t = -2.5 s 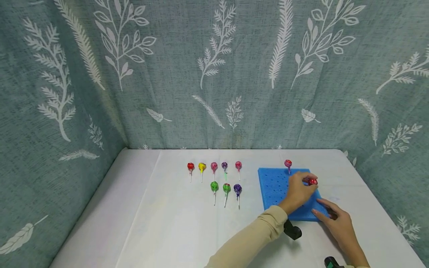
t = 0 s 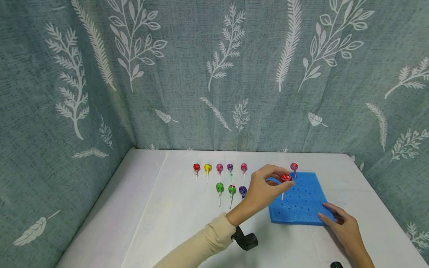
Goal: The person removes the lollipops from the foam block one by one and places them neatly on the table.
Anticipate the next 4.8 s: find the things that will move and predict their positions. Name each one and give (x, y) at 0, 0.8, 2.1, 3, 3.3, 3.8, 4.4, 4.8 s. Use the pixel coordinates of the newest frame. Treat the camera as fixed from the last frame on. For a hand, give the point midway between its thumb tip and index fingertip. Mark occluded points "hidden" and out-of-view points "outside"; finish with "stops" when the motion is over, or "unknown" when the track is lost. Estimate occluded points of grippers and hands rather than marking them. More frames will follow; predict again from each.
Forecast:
red lollipop: (286, 179) (265, 179) (239, 186) (224, 183) (220, 182) (210, 185) (206, 185) (206, 191)
left hand: (285, 178) (263, 178) (238, 185) (224, 178) (219, 177) (209, 178) (205, 182) (204, 182)

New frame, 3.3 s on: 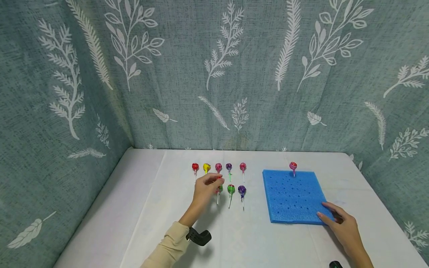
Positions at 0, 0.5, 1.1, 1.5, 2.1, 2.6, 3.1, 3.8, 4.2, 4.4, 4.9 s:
red lollipop: (219, 182) (208, 185) (204, 185) (204, 191) hidden hidden (206, 189) stops
left hand: (217, 177) (208, 178) (203, 182) (202, 182) (212, 171) (230, 166) (246, 163) (262, 163) (271, 162) (275, 162) (283, 161)

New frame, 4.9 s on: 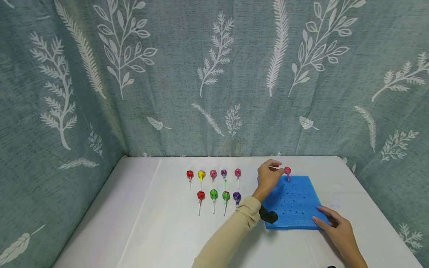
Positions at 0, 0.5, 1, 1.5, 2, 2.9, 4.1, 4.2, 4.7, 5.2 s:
pink lollipop: (288, 171) (288, 170) (289, 171) (290, 169) (288, 166) (280, 167) (251, 174) (250, 175) (241, 177) (231, 180)
left hand: (277, 166) (284, 168) (287, 171) (287, 167) (286, 165) (278, 166) (250, 173) (248, 173) (239, 176) (229, 177)

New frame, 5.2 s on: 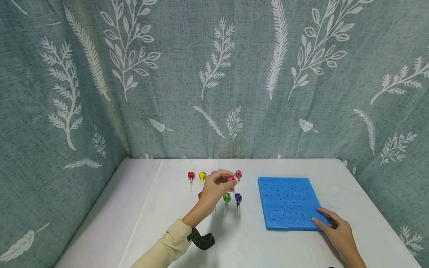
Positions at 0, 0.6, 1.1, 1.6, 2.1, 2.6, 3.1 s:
pink lollipop: (231, 180) (220, 182) (211, 182) (201, 185) (195, 188) (191, 194) (190, 195)
left hand: (230, 178) (219, 179) (210, 179) (201, 181) (194, 183) (191, 190) (190, 192)

